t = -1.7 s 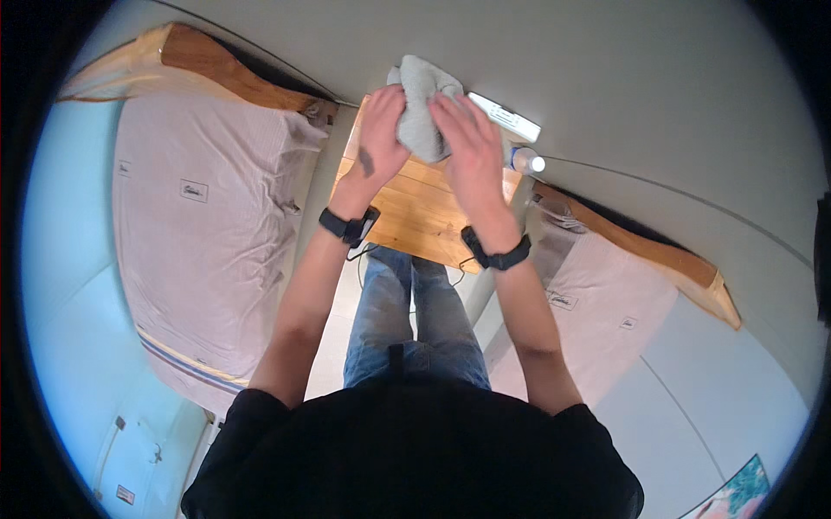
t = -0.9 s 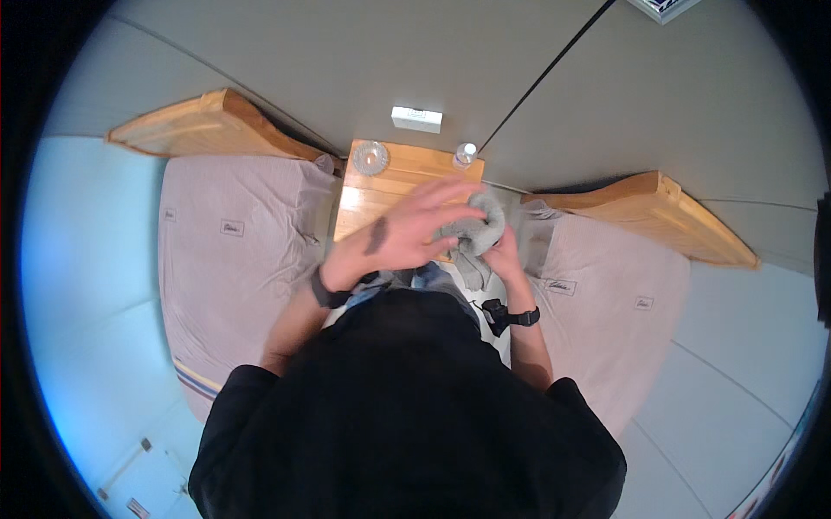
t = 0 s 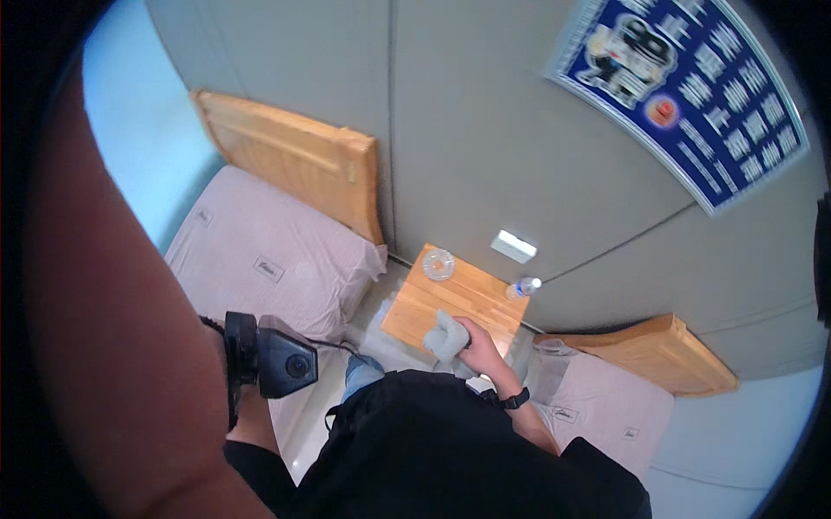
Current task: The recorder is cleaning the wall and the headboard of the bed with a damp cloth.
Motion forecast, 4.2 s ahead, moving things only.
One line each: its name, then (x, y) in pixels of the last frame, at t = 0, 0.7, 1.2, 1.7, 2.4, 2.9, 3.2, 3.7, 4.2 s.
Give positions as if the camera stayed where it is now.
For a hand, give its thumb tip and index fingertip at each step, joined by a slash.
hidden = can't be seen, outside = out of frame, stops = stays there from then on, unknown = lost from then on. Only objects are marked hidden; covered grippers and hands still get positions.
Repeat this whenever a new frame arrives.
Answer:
gray cleaning cloth: (447, 340) (354, 278) (311, 222) (342, 134) (316, 135) (369, 153) (349, 170) (308, 165) (348, 186)
right hand: (452, 348)/(451, 319) (361, 289)/(360, 255) (324, 236)/(321, 199) (363, 162)/(363, 127) (319, 143)/(314, 127) (389, 177)/(381, 158) (361, 193)/(354, 176) (316, 176)/(314, 166) (354, 201)/(347, 195)

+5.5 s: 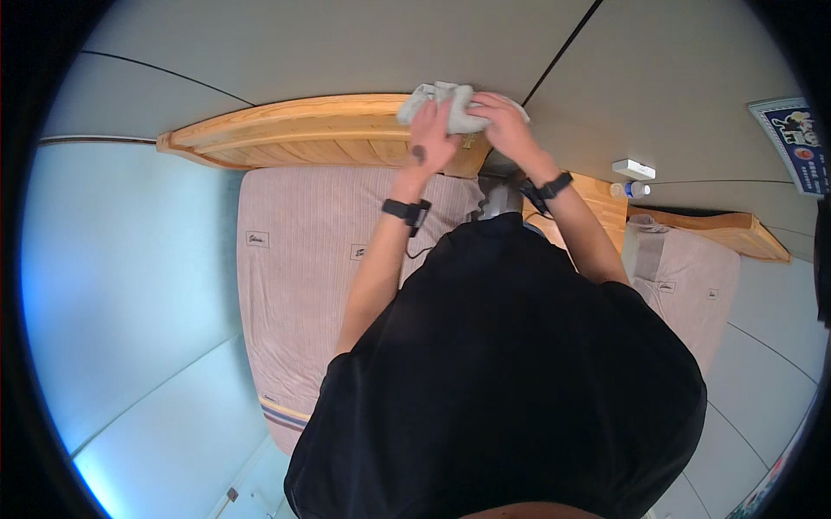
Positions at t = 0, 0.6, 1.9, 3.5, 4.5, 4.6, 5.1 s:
gray cleaning cloth: (457, 108) (466, 116) (420, 116) (466, 121) (477, 125) (473, 123) (438, 125)
left hand: (454, 135)/(450, 99) (458, 138)/(458, 102) (417, 135)/(409, 102) (460, 136)/(459, 108) (469, 151)/(467, 112) (467, 151)/(466, 112) (433, 154)/(425, 123)
right hand: (489, 124)/(466, 110) (491, 137)/(474, 118) (445, 129)/(424, 113) (483, 129)/(475, 115) (500, 139)/(490, 117) (495, 138)/(485, 117) (457, 136)/(443, 118)

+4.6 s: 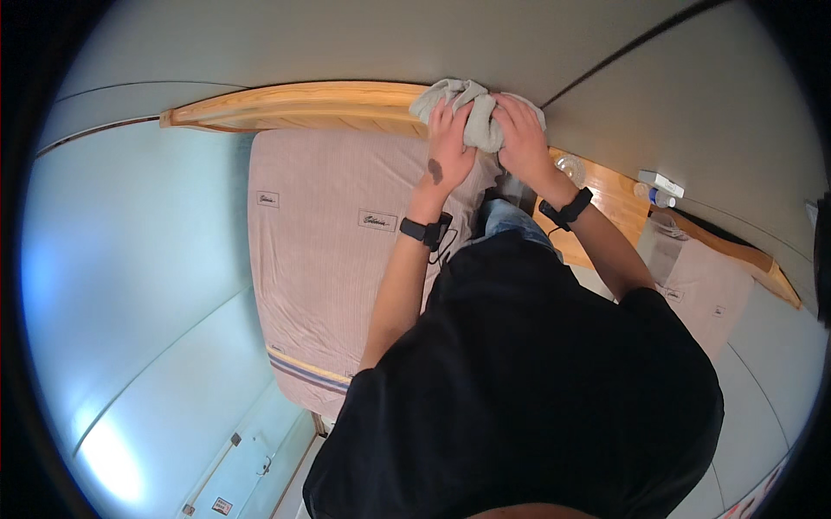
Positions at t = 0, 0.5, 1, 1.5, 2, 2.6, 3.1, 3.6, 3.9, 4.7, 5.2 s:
gray cleaning cloth: (478, 114) (438, 114) (489, 234) (542, 298) (553, 243) (601, 219) (594, 254) (551, 224) (549, 209) (601, 251) (600, 216)
left hand: (469, 144)/(470, 101) (433, 142)/(425, 109) (475, 248)/(470, 225) (519, 296)/(526, 283) (524, 252)/(530, 233) (590, 223)/(599, 206) (584, 264)/(598, 252) (536, 234)/(548, 217) (532, 217)/(545, 201) (589, 262)/(605, 251) (588, 224)/(598, 204)
right hand: (502, 133)/(491, 110) (458, 129)/(441, 109) (511, 247)/(512, 230) (558, 302)/(560, 292) (566, 266)/(567, 247) (607, 236)/(609, 218) (593, 277)/(597, 260) (557, 243)/(555, 224) (555, 228)/(551, 209) (600, 277)/(600, 261) (604, 236)/(605, 218)

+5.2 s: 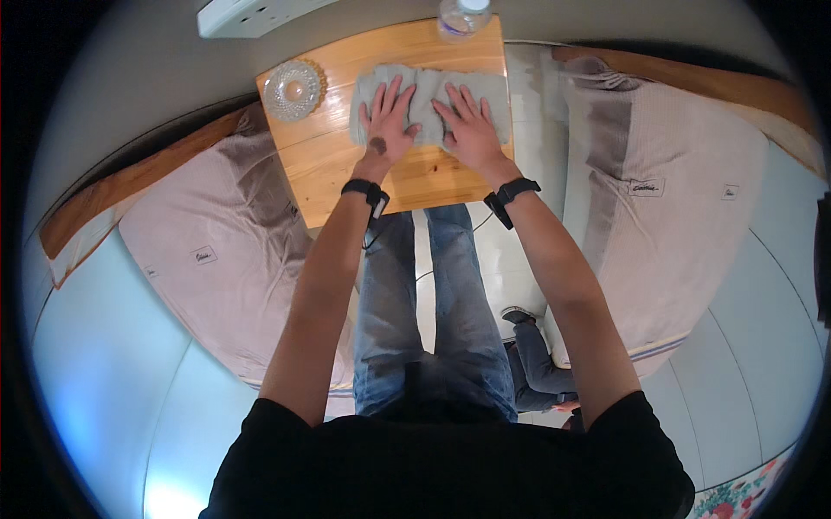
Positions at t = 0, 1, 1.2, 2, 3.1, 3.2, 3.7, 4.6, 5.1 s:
gray cleaning cloth: (427, 106) (292, 102) (296, 88) (320, 159) outside hidden outside hidden outside
round glass ashtray: (293, 91) (286, 93) (290, 99) (315, 139) hidden hidden hidden hidden hidden
left hand: (416, 128)/(414, 89) (299, 136)/(281, 104) (297, 116)/(283, 90) (309, 161)/(298, 129) unknown
right hand: (453, 133)/(437, 105) (315, 120)/(293, 110) (315, 97)/(304, 82) (336, 164)/(337, 117) unknown

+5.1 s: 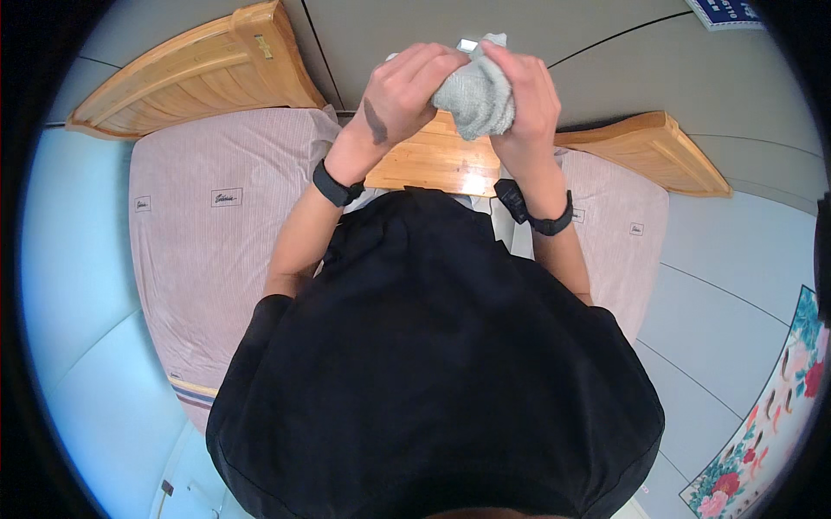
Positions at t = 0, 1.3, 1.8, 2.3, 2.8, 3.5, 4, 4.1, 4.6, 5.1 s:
gray cleaning cloth: (475, 93) (494, 87) (462, 79) (477, 74) (427, 130) (397, 123) (398, 123) (400, 124) (395, 163) (435, 146)
round glass ashtray: hidden hidden (501, 70) (517, 72) (438, 115) (395, 104) stops
left hand: (450, 84)/(463, 63) (459, 83)/(463, 51) (457, 71)/(439, 42) (468, 73)/(445, 41) (406, 122)/(403, 94) (388, 123)/(389, 108) (388, 124)/(385, 111) (390, 125)/(388, 111) (376, 183)/(366, 161) (409, 165)/(416, 146)
right hand: (485, 85)/(490, 46) (499, 81)/(549, 27) (503, 67)/(551, 33) (494, 76)/(544, 33) (440, 137)/(444, 124) (405, 123)/(407, 119) (404, 125)/(403, 122) (406, 127)/(408, 123) (412, 176)/(419, 154) (448, 162)/(447, 151)

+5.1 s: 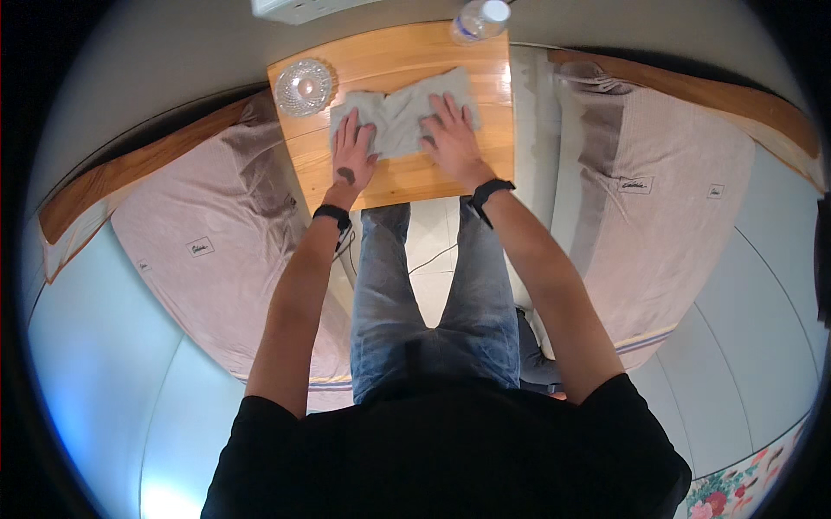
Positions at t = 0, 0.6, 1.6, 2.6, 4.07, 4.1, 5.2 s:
gray cleaning cloth: (403, 117) (470, 182) (469, 199) outside hidden hidden hidden
left hand: (373, 155)/(373, 127) (455, 205)/(462, 173) (443, 218)/(451, 188) (315, 57)/outside unknown
right hand: (429, 140)/(424, 123) (499, 201)/(484, 184) (492, 201)/(474, 186) (389, 32)/(362, 2) unknown

